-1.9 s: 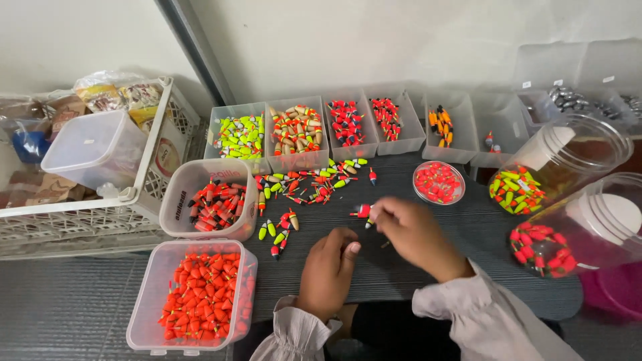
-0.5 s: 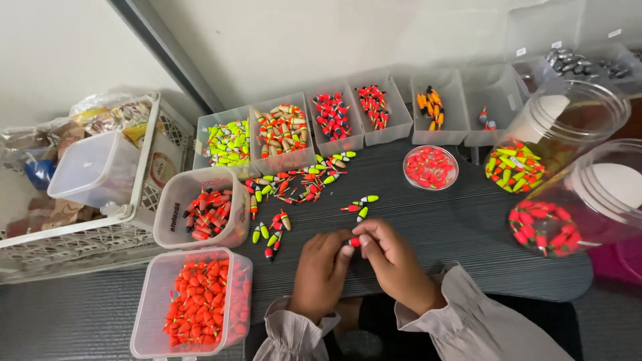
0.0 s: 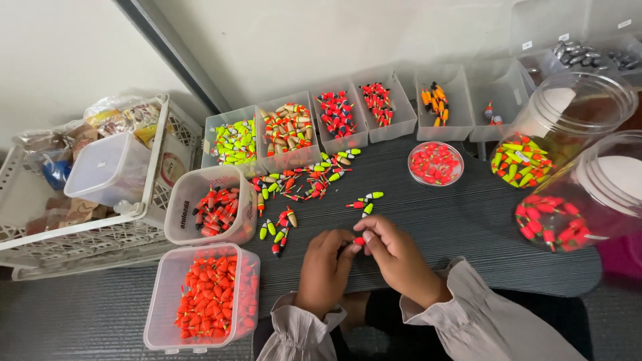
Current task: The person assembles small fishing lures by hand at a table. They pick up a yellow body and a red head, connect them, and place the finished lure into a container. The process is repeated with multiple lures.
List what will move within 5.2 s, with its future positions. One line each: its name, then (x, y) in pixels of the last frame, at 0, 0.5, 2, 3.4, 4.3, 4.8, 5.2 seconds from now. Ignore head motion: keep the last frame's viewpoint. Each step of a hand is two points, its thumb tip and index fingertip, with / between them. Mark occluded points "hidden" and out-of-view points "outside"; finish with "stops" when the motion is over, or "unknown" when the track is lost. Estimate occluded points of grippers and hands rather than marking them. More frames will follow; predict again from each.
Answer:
tan float with orange and yellow bands: hidden hidden hidden (338, 242) (329, 214) hidden hidden
left hand: (355, 245)/(356, 244) (353, 245)/(355, 241) (341, 249)/(335, 244) (324, 241)/(328, 250) (318, 239)/(319, 242) (319, 244)/(317, 250) (308, 239)/(295, 221)
right hand: (366, 235)/(355, 229) (364, 235)/(353, 229) (332, 160)/(338, 154) (344, 235)/(350, 245) (338, 200)/(348, 223) (337, 168)/(339, 159) (331, 213)/(331, 209)

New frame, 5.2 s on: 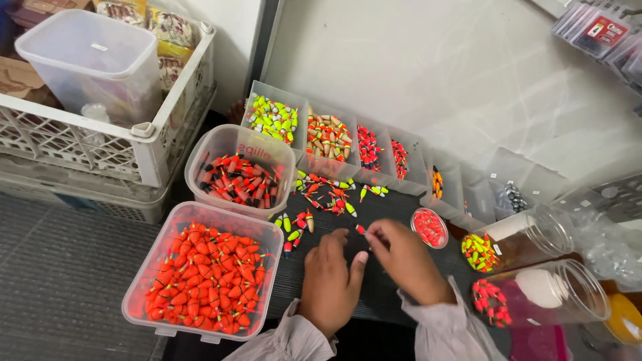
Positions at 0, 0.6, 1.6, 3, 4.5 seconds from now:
small red float: (361, 230) (371, 271) (371, 266) hidden hidden
pink-red float: (370, 235) (370, 235) (370, 235) (366, 258) (374, 277)
left hand: (362, 255)/(347, 232) (370, 271)/(366, 274) (371, 263)/(366, 265) (373, 264)/(365, 277) (392, 281)/(387, 277)
right hand: (369, 239)/(368, 234) (378, 277)/(374, 275) (375, 270)/(372, 270) (385, 268)/(382, 269) (395, 273)/(388, 264)

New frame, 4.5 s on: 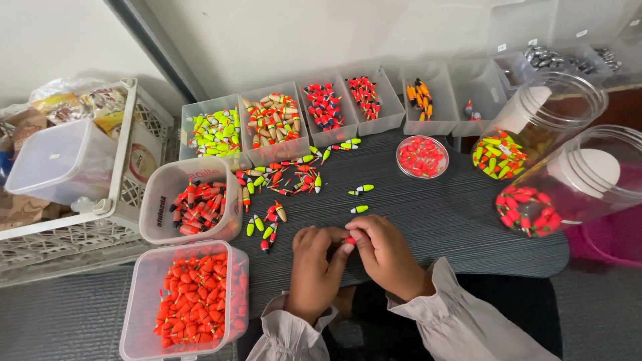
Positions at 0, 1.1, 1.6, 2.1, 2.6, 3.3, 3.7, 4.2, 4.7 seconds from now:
pink-red float: (349, 241) (467, 196) hidden hidden hidden hidden hidden hidden hidden
yellow float with white tip: (318, 183) (318, 183) (318, 183) (315, 184) (335, 233) (349, 240) (348, 239) (320, 194) hidden
yellow float with white tip: (326, 154) (326, 154) (326, 154) (326, 154) (326, 154) (326, 154) (326, 154) (326, 154) (333, 178)
left hand: (349, 244)/(348, 241) (345, 242)/(339, 244) (340, 241)/(338, 233) (332, 243)/(329, 249) (320, 237)/(320, 252) (338, 244)/(333, 252) (334, 240)/(333, 252) (337, 242)/(328, 238) (334, 245)/(326, 246)
right hand: (354, 233)/(348, 226) (487, 197)/(488, 193) (503, 197)/(507, 195) (320, 188)/(311, 179) (341, 239)/(335, 227) (353, 234)/(351, 227) (355, 234)/(354, 227) (322, 191)/(321, 185) (280, 150)/(287, 156)

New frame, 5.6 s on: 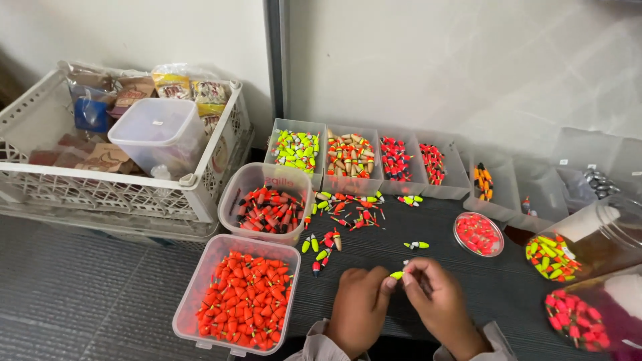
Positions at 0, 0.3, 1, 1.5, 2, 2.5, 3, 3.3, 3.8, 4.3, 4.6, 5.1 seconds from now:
yellow float with white tip: (396, 275) (402, 280) (403, 283) (399, 284) (336, 163) hidden hidden hidden hidden hidden hidden hidden
tan float with orange and yellow bands: hidden hidden hidden hidden hidden hidden hidden hidden (335, 208) (408, 285) (398, 288) (400, 283)
left hand: (393, 278)/(386, 292) (405, 286)/(396, 297) (411, 280)/(405, 295) (401, 277)/(392, 297) (393, 284)/(383, 269) (388, 288)/(379, 286) (386, 286)/(378, 285) (386, 282)/(383, 276) (382, 279)/(375, 273) (395, 282)/(389, 294) (395, 283)/(389, 296) (384, 276)/(376, 296)
right hand: (406, 278)/(406, 272) (418, 279)/(422, 268) (421, 285)/(417, 295) (411, 285)/(410, 292) (342, 160)/(356, 183) (319, 199)/(322, 194) (318, 202)/(330, 204) (340, 195)/(347, 205) (337, 216)/(344, 214) (404, 290)/(404, 282) (407, 290)/(404, 279) (410, 289)/(406, 281)

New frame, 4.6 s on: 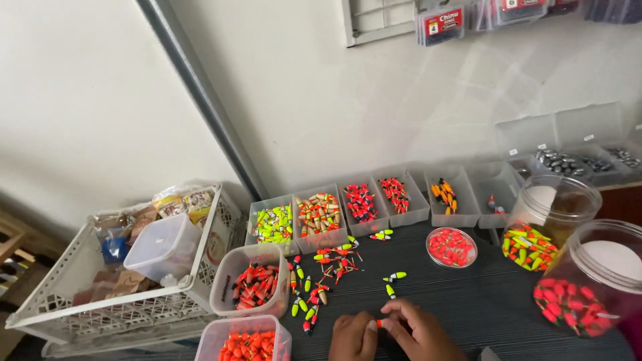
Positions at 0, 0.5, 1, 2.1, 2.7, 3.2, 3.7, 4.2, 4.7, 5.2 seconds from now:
tan float with orange and yellow bands: (379, 324) (377, 318) (355, 300) hidden hidden hidden hidden hidden hidden hidden
orange teardrop float: hidden hidden hidden (336, 293) (368, 315) (369, 316) (368, 316) (374, 298) hidden hidden
left hand: (373, 320)/(374, 334) (364, 316)/(363, 338) (351, 305)/(358, 321) (327, 314)/(322, 301) (361, 315)/(365, 322) (366, 318)/(367, 313) (361, 314)/(365, 318) (363, 317)/(362, 304) (363, 329)/(359, 335) (364, 324)/(363, 318)
right hand: (385, 323)/(383, 313) (383, 322)/(381, 315) (362, 297)/(371, 310) (344, 296)/(345, 293) (376, 315)/(375, 315) (373, 318)/(375, 323) (375, 317)/(372, 317) (386, 306)/(382, 301) (304, 281)/(299, 277) (345, 255)/(346, 255)

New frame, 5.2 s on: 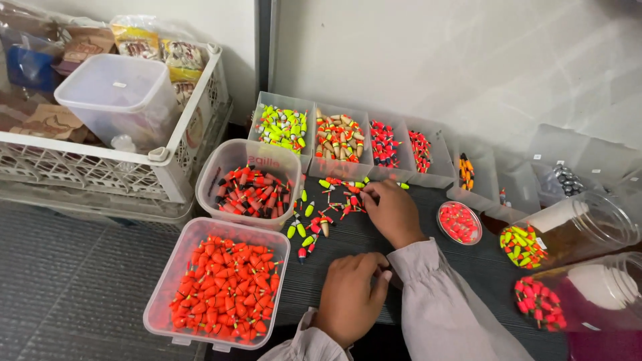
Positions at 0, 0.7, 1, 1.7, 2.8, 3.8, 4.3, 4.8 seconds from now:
orange teardrop float: hidden (390, 270) (390, 270) (397, 274) (396, 256) hidden hidden hidden
small orange and yellow float: hidden hidden hidden hidden hidden hidden (375, 264) (391, 272)
left hand: (387, 276)/(387, 269) (385, 266)/(384, 268) (389, 274)/(394, 269) (392, 272)/(395, 270) (383, 272)/(382, 255) (369, 279)/(366, 271) (369, 258)/(365, 263) (386, 276)/(390, 273)
right hand: (365, 195)/(363, 195) (396, 275)/(392, 275) (398, 277)/(393, 274) (404, 280)/(399, 279) (406, 268)/(405, 261) (303, 206)/(304, 201) (374, 266)/(374, 263) (399, 267)/(398, 286)

